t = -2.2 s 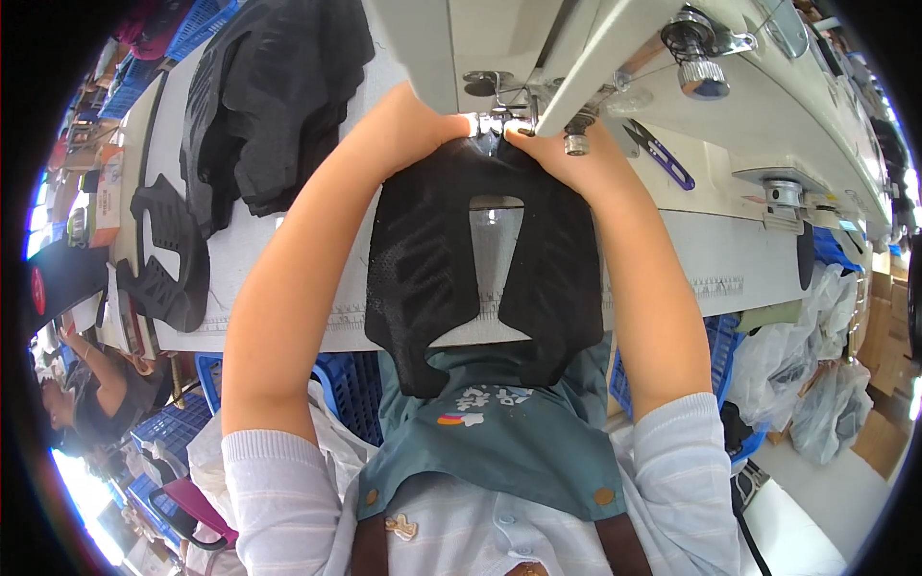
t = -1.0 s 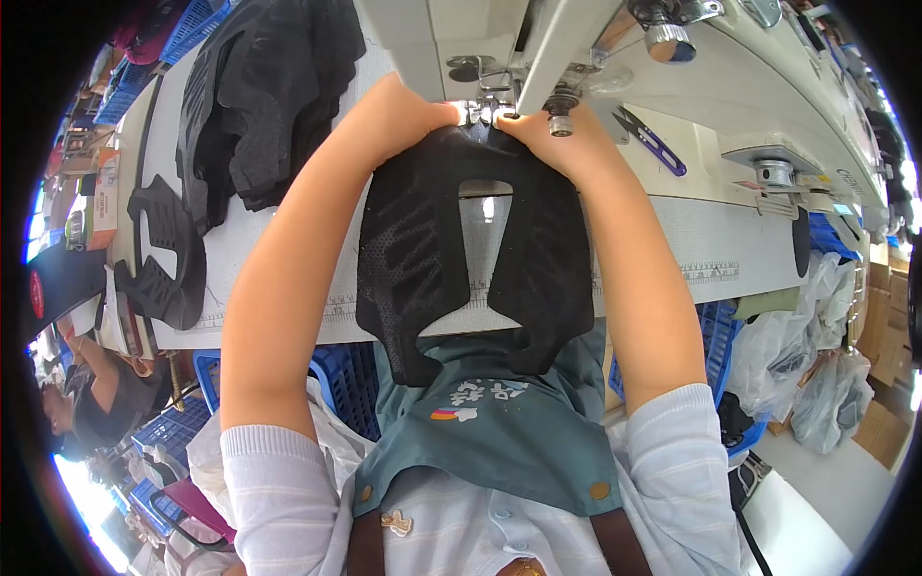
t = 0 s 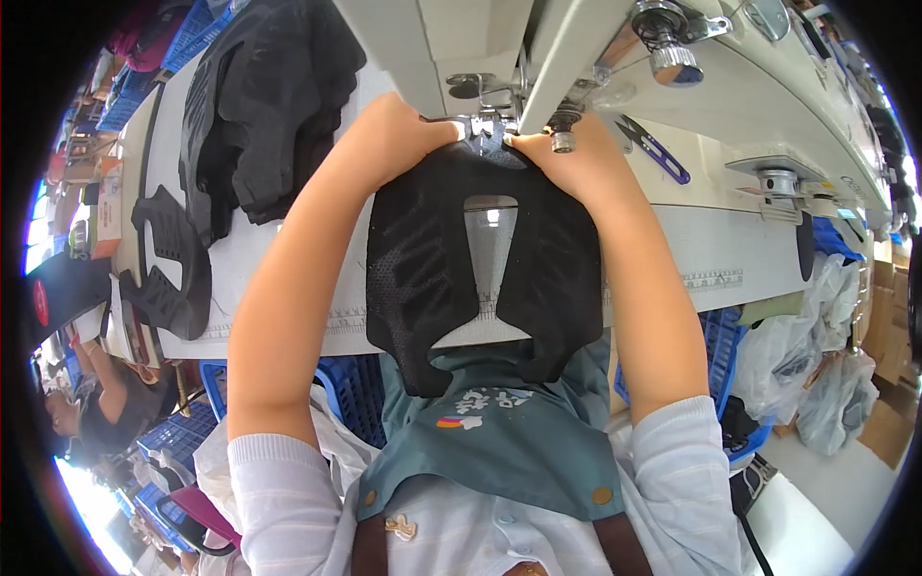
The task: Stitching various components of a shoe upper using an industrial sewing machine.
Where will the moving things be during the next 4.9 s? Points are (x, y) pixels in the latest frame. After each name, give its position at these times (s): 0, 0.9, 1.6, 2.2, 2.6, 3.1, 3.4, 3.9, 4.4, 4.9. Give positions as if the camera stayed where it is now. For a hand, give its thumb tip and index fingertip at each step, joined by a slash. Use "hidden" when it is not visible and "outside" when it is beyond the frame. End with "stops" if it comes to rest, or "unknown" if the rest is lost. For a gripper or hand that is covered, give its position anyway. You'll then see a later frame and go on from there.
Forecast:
black shoe upper: (490, 179) (493, 166) (490, 173) (495, 167) (495, 167) (493, 170) (493, 171) (491, 173) (488, 218) (485, 259)
left hand: (448, 127)/(432, 121) (455, 113)/(453, 99) (452, 138)/(435, 112) (454, 141)/(437, 115) (454, 134)/(441, 107) (455, 133)/(443, 111) (454, 136)/(443, 115) (457, 131)/(451, 109) (450, 186)/(432, 173) (443, 223)/(417, 213)
right hand: (512, 141)/(539, 140) (532, 127)/(538, 135) (499, 135)/(545, 153) (515, 137)/(545, 146) (520, 140)/(540, 141) (525, 150)/(539, 147) (527, 148)/(539, 145) (532, 138)/(538, 142) (509, 185)/(526, 166) (511, 223)/(527, 201)

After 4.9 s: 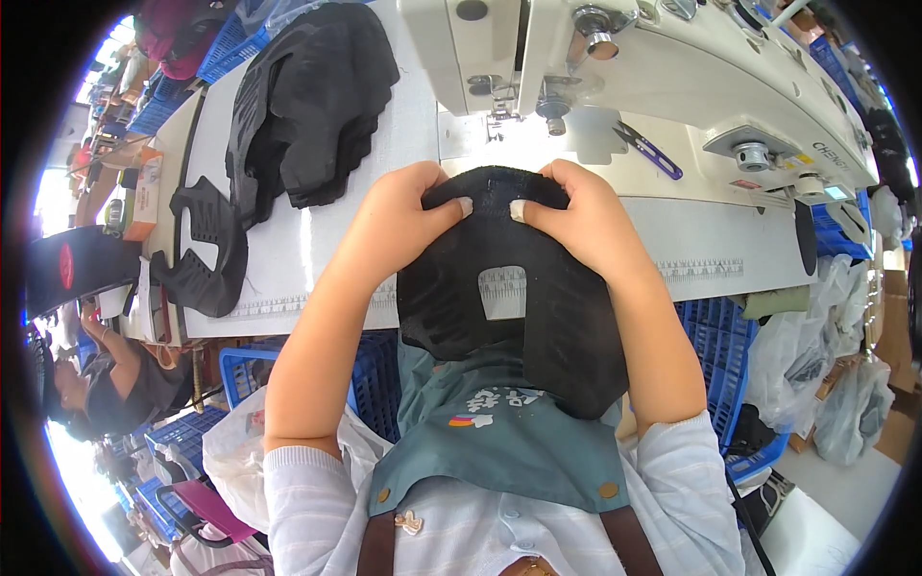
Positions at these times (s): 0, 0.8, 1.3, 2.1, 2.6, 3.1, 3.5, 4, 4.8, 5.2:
black shoe upper: (500, 243) (504, 265) (506, 275) (506, 280) (505, 281) (502, 286) (503, 289) (491, 302) stops
left hand: (463, 209)/(441, 203) (444, 269)/(451, 251) (455, 276)/(464, 265) (456, 282)/(466, 271) (456, 280)/(464, 272) (451, 286)/(459, 271) (452, 289)/(459, 273) (450, 295)/(453, 283) stops
right hand: (522, 211)/(536, 194) (549, 254)/(555, 248) (536, 277)/(548, 253) (537, 282)/(541, 264) (536, 284)/(539, 266) (533, 288)/(540, 274) (534, 287)/(539, 275) (526, 306)/(526, 311) (524, 314)/(526, 323) (528, 308)/(529, 314)

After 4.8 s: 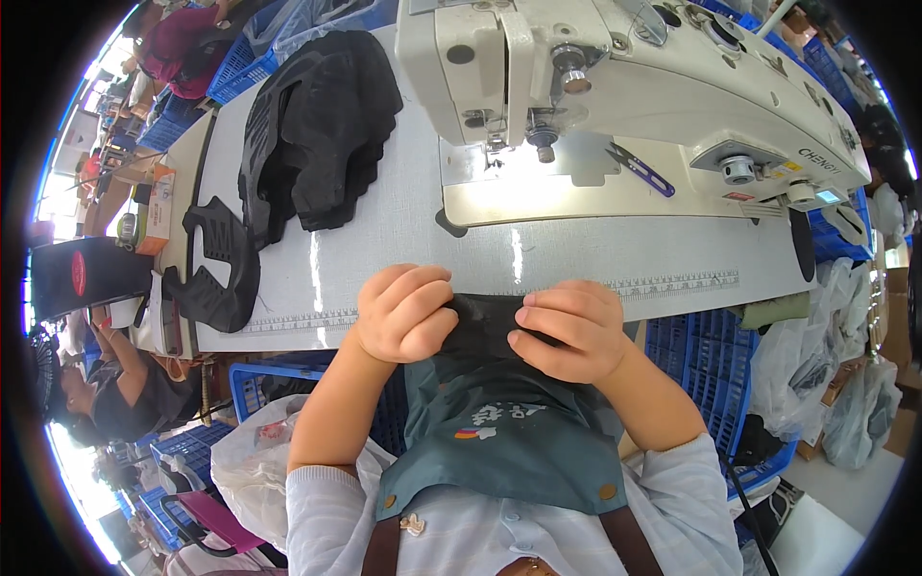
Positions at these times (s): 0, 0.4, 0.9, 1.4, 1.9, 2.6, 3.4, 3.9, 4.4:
black shoe upper: (487, 325) (490, 322) (492, 318) (497, 314) (498, 311) (501, 281) (507, 210) (504, 199) (503, 196)
left hand: (452, 313)/(449, 309) (455, 312)/(452, 308) (454, 315)/(455, 304) (455, 313)/(460, 294) (460, 315)/(463, 286) (470, 257)/(468, 240) (474, 179)/(467, 173) (470, 150)/(467, 137) (468, 147)/(469, 138)
right hand: (522, 330)/(523, 338) (526, 324)/(525, 329) (528, 323)/(529, 315) (531, 317)/(534, 304) (523, 319)/(530, 291) (532, 256)/(533, 237) (521, 170)/(539, 174) (524, 156)/(531, 165) (525, 156)/(536, 167)

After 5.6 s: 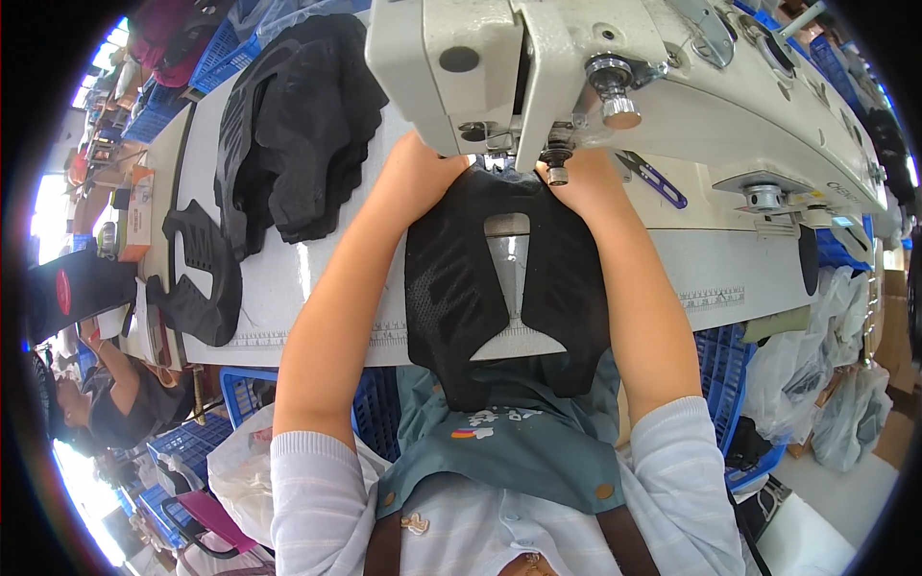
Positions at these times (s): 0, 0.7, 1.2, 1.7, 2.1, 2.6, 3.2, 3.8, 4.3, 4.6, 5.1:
black shoe upper: (506, 199) (505, 196) (505, 195) (506, 196) (507, 197) (501, 277) (503, 336) (500, 379) (496, 394) stops
purple thread snips: (653, 179) (653, 179) (653, 179) (653, 179) (653, 179) (653, 179) (650, 188) (593, 346) (574, 365) (562, 367) (571, 385)
left hand: (465, 154)/(463, 133) (471, 144)/(469, 128) (469, 143)/(467, 130) (472, 139)/(470, 127) (469, 150)/(459, 133) (460, 227)/(439, 214) (439, 339)/(458, 311) (445, 353)/(464, 353) (450, 363)/(465, 365) stops
right hand: (540, 160)/(551, 169) (538, 157)/(549, 165) (537, 160)/(551, 169) (541, 161)/(546, 164) (540, 160)/(549, 167) (523, 231)/(535, 226) (658, 202)/(661, 178) (584, 364)/(576, 333) (570, 380)/(560, 357) (561, 379)/(550, 359) (572, 414)/(559, 383)

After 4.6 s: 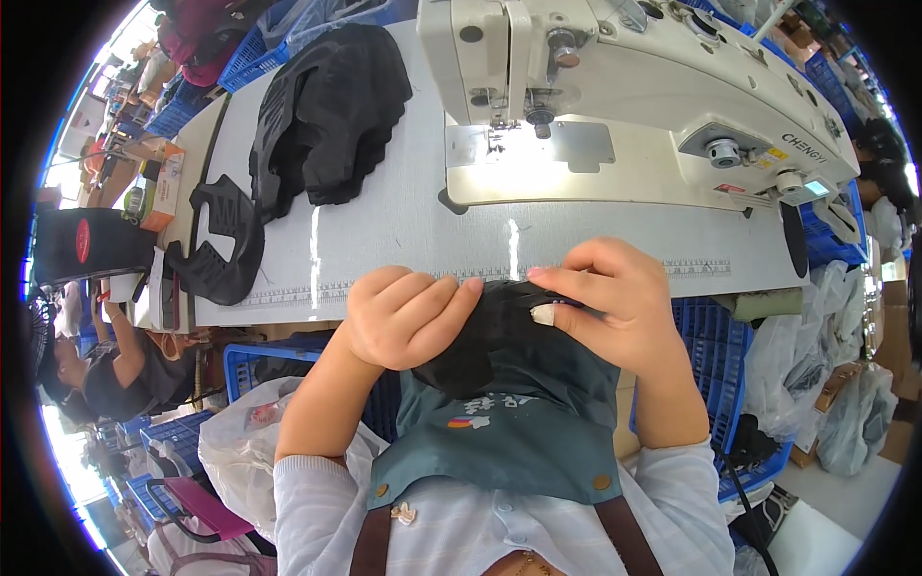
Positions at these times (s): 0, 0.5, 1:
purple thread snips: (555, 298) (563, 312) (548, 325)
right hand: (554, 310)/(542, 278) (565, 340)/(549, 296) (559, 344)/(545, 307)

